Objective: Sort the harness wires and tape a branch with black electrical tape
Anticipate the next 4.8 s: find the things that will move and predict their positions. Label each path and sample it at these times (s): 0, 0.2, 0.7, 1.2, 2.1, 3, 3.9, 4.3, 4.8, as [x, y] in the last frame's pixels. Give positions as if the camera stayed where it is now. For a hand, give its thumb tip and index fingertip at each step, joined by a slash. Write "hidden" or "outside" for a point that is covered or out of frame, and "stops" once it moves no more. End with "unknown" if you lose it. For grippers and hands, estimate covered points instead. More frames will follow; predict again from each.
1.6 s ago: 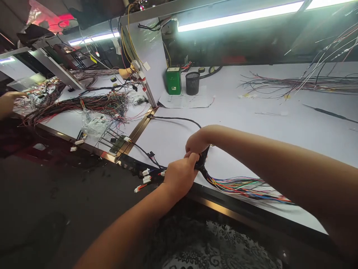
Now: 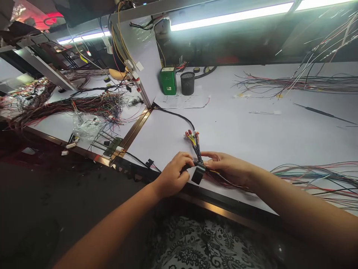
roll of black electrical tape: [198, 175] [200, 178] [194, 156] [200, 171] [200, 163] [215, 172] [197, 181] [202, 165] [194, 156]
branched wire harness with connectors: [200, 163] [199, 164] [200, 163] [202, 166] [205, 167] [198, 168] [202, 170] [203, 171] [200, 165]
left hand: [188, 171]/[196, 166] [190, 180]/[200, 181] [196, 166]/[199, 161] [200, 160]/[194, 164] [206, 175]/[205, 166] [198, 172]/[198, 159] unknown
right hand: [205, 165]/[195, 156] [203, 167]/[195, 159] [195, 150]/[195, 152] [199, 158]/[196, 157] [201, 151]/[195, 151] [208, 165]/[212, 167] [187, 159]/[178, 160] [190, 161]/[190, 159] [194, 152]/[195, 149]

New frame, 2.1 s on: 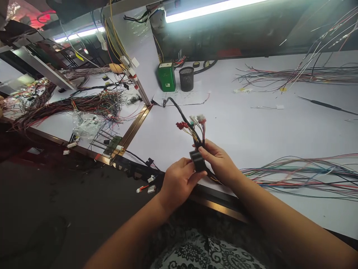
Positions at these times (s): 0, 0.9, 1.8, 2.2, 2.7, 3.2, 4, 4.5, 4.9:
roll of black electrical tape: [197, 161] [213, 170] [196, 179] [200, 162] [192, 154] [209, 168] [206, 179] [214, 161] [204, 181]
left hand: [204, 173]/[203, 163] [196, 170]/[197, 157] unknown
right hand: [199, 149]/[193, 149] [207, 162]/[210, 165] [185, 157]/[176, 158] [188, 159]/[189, 156] [192, 149]/[193, 147] [216, 171]/[205, 162] [210, 170]/[204, 170] [214, 160]/[204, 154] [212, 168]/[201, 162]

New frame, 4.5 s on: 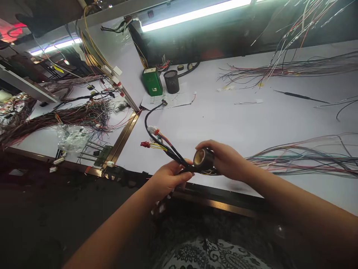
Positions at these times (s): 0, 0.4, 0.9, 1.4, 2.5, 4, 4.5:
roll of black electrical tape: [204, 159] [195, 180] [201, 169] [199, 178] [212, 171] [218, 164] [205, 158]
left hand: [192, 173]/[193, 164] [191, 170]/[192, 159] [195, 176]/[197, 163] [191, 166]/[191, 158] [199, 179]/[200, 173] [198, 174]/[197, 169] [202, 172]/[205, 180]
right hand: [203, 158]/[194, 154] [203, 167]/[192, 162] [197, 173]/[195, 177] [213, 175]/[198, 172] [209, 178]/[203, 181] [213, 170]/[204, 168] [200, 161]/[201, 167]

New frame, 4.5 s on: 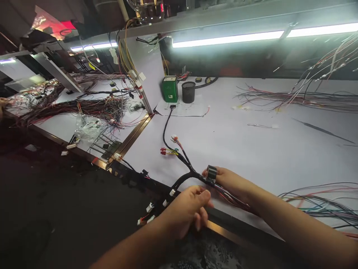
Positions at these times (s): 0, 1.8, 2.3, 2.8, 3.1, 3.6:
roll of black electrical tape: [211, 174] hidden hidden hidden [224, 153] [227, 154]
branched wire harness with connectors: [194, 173] hidden hidden [195, 180] [191, 178] [192, 187]
right hand: [205, 176]/[205, 182] [211, 189]/[218, 194] [224, 190]/[228, 195] [243, 145]/[234, 138] [225, 163]/[218, 157] [203, 204]/[197, 199]

